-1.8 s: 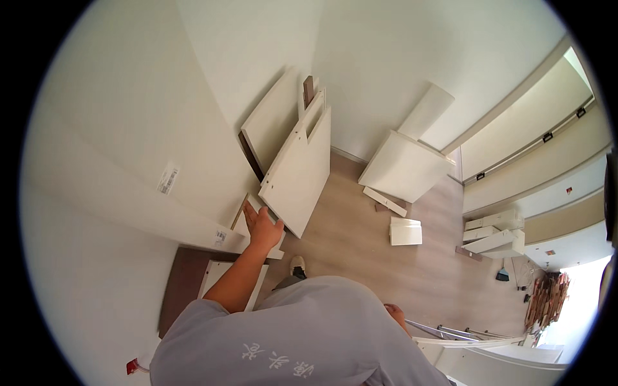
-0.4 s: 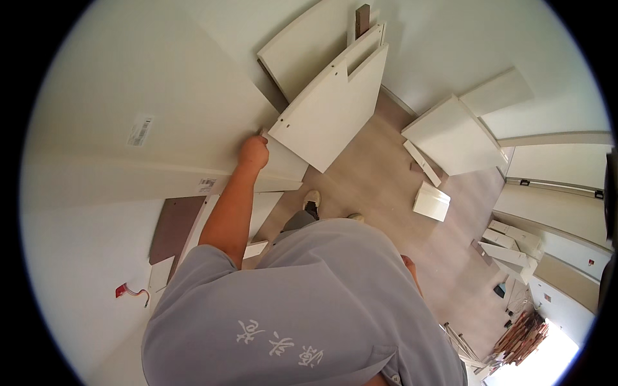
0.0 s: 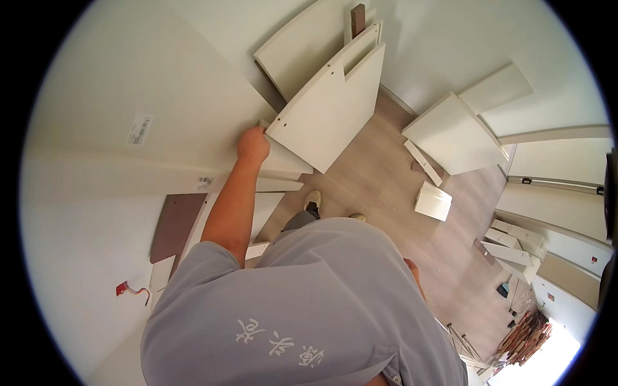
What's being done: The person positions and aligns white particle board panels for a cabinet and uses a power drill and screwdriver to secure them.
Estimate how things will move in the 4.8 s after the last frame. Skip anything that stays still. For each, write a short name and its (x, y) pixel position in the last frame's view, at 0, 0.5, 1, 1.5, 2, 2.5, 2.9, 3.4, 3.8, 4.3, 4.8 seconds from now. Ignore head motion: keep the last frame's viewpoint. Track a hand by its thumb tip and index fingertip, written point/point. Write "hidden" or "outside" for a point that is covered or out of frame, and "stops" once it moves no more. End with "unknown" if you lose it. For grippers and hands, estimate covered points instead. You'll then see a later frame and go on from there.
long plain white panel: (285, 158) (288, 169) (272, 207) (243, 229) (252, 217) (258, 216) (259, 215) (260, 207) (262, 230) (374, 248) (481, 254)
left hand: (260, 140)/(265, 133) (264, 160)/(267, 150) (240, 217)/(247, 210) (215, 242)/(222, 235) (242, 216)/(246, 204) (256, 192)/(259, 187) (249, 206)/(242, 195) (249, 216)/(242, 213) (252, 231)/(244, 231) (324, 198)/(316, 193) (484, 236)/(484, 229)
right hand: (400, 262)/(398, 261) (397, 258)/(396, 257) (405, 252)/(402, 252) (408, 239)/(406, 237) (403, 246)/(402, 244) (403, 270)/(403, 268) (391, 271)/(391, 269) (388, 263)/(389, 261) (380, 271)/(381, 269) (389, 279)/(387, 278) (424, 308)/(422, 306)

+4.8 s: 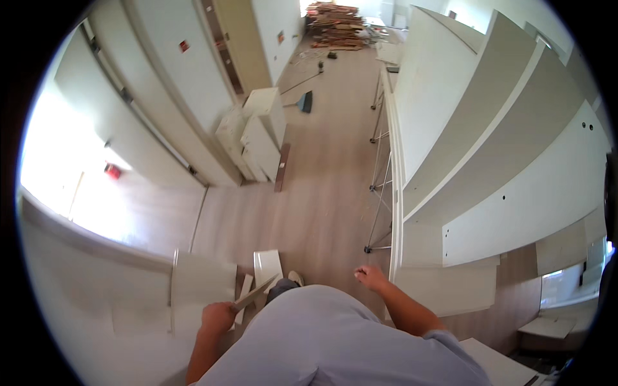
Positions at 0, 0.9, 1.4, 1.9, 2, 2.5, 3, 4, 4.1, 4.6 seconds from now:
long plain white panel: (254, 293) (328, 71) (361, 79) (418, 73) (433, 59) (448, 41) (470, 34) (477, 42) (476, 42) (486, 63)
left hand: (236, 312)/(232, 312) (200, 45)/(208, 47) (275, 61)/(283, 66) (347, 49)/(352, 61) (355, 45)/(357, 59) (376, 19)/(385, 18) outside outside outside outside
right hand: (356, 274)/(356, 272) (406, 89)/(400, 85) (392, 51)/(404, 50) outside outside outside (482, 35)/(504, 35) (485, 47)/(499, 53) (486, 48)/(499, 54) (493, 59)/(514, 64)

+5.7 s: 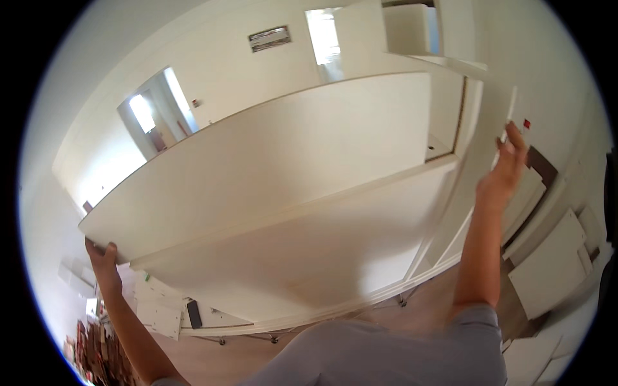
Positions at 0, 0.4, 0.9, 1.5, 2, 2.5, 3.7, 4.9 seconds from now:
long plain white panel: (263, 162) (296, 152) (315, 144) (361, 121) (361, 121) (361, 121) hidden hidden
left hand: (110, 247)/(94, 229) (115, 240)/(95, 225) (120, 240)/(97, 223) (118, 259)/(117, 254) (118, 255)/(121, 251) (148, 284)/(132, 283) (479, 255)/(479, 247) (463, 229)/(450, 219)
right hand: (505, 145)/(508, 128) (470, 151)/(457, 131) (464, 156)/(452, 129) (419, 240)/(423, 214) (405, 257)/(423, 223) (413, 316)/(415, 307) (494, 352)/(492, 354) (522, 227)/(522, 230)

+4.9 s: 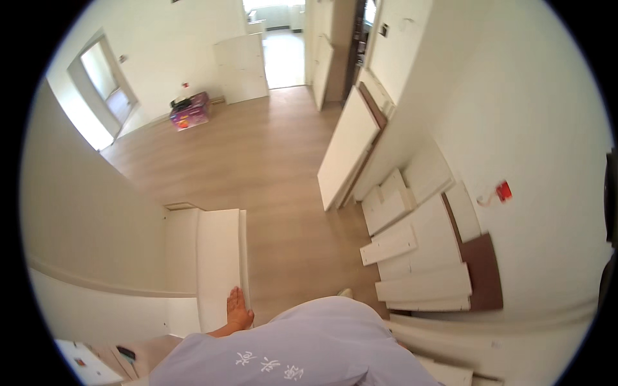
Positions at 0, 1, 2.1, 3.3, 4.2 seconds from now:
wide plain white panel: (346, 150) (346, 150) (326, 139) (323, 144) (304, 142)
left hand: (250, 310)/(238, 289) (256, 296)/(248, 297) (268, 115)/(267, 118) (276, 109)/(276, 112) (332, 116)/(343, 116)
right hand: (387, 337)/(387, 338) (370, 142)/(374, 132) (332, 133)/(339, 135) (318, 126)/(326, 124) (293, 133)/(294, 134)

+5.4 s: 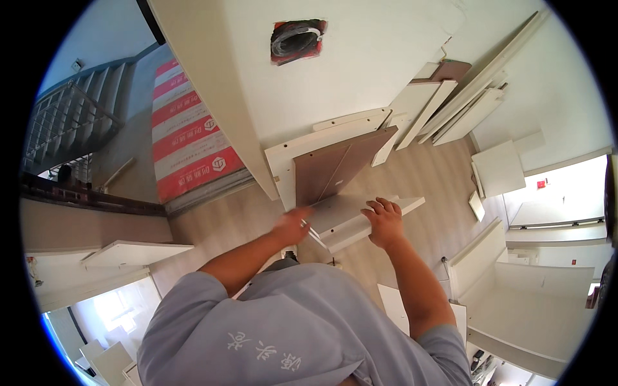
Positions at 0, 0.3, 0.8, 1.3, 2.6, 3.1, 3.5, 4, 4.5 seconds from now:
wide plain white panel: (363, 228) (362, 227) (361, 224) (362, 234) (382, 226) stops
brown panel: (335, 166) (340, 163) (353, 181) (359, 207) (369, 213) stops
large white panel with cam holes: (314, 145) (314, 145) (314, 145) (314, 145) (350, 159) (359, 187) (369, 201) (370, 206) (347, 204)
white grooved panel with cam holes: (348, 119) (348, 119) (348, 119) (348, 119) (348, 119) (348, 119) (363, 163) (379, 168) (422, 167)
left hand: (307, 228)/(309, 212) (308, 193)/(311, 168) (315, 218)/(321, 205) (319, 247)/(330, 232) (307, 171)/(297, 142) (332, 223)/(321, 197) (339, 245)/(330, 224) (328, 234)/(319, 224) (300, 231)/(292, 223)
right hand: (375, 226)/(364, 212) (375, 226)/(364, 212) (372, 222)/(362, 211) (375, 231)/(368, 220) (400, 182)/(401, 168) (381, 124)/(385, 106) (385, 142)/(382, 135) (394, 157)/(396, 150) (434, 168)/(439, 161)

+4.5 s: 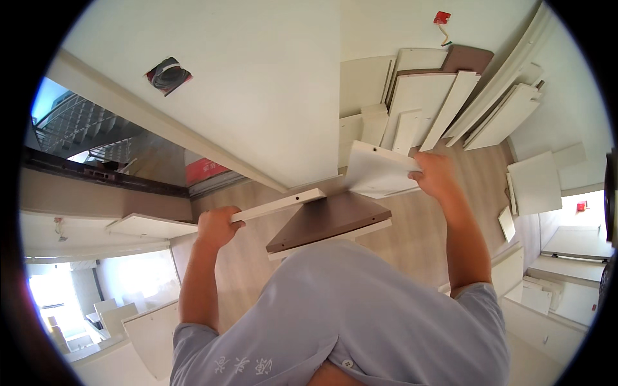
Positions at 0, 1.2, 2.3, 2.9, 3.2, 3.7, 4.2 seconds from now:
wide plain white panel: (340, 236) (340, 236) (341, 207) (328, 193) (322, 178) (319, 175) (315, 176)
brown panel: (330, 220) (330, 220) (334, 200) (326, 161) (316, 140) (308, 135) (306, 132)
large white panel with cam holes: (275, 206) (214, 191) (206, 186) stops
white grooved panel with cam holes: (380, 172) (407, 226) (420, 231) (428, 229) (426, 229) (426, 229) (417, 236)
left hand: (243, 224)/(238, 217) (179, 202)/(174, 191) (293, 218)/(293, 198) (283, 185)/(283, 160) (279, 169)/(275, 142) (276, 163)/(272, 139) (275, 165)/(272, 139)
right hand: (412, 174)/(419, 166) (449, 249)/(460, 247) (450, 252)/(462, 250) (455, 249)/(465, 248) (452, 250)/(464, 250) (454, 249)/(465, 249) (445, 251)/(457, 251)

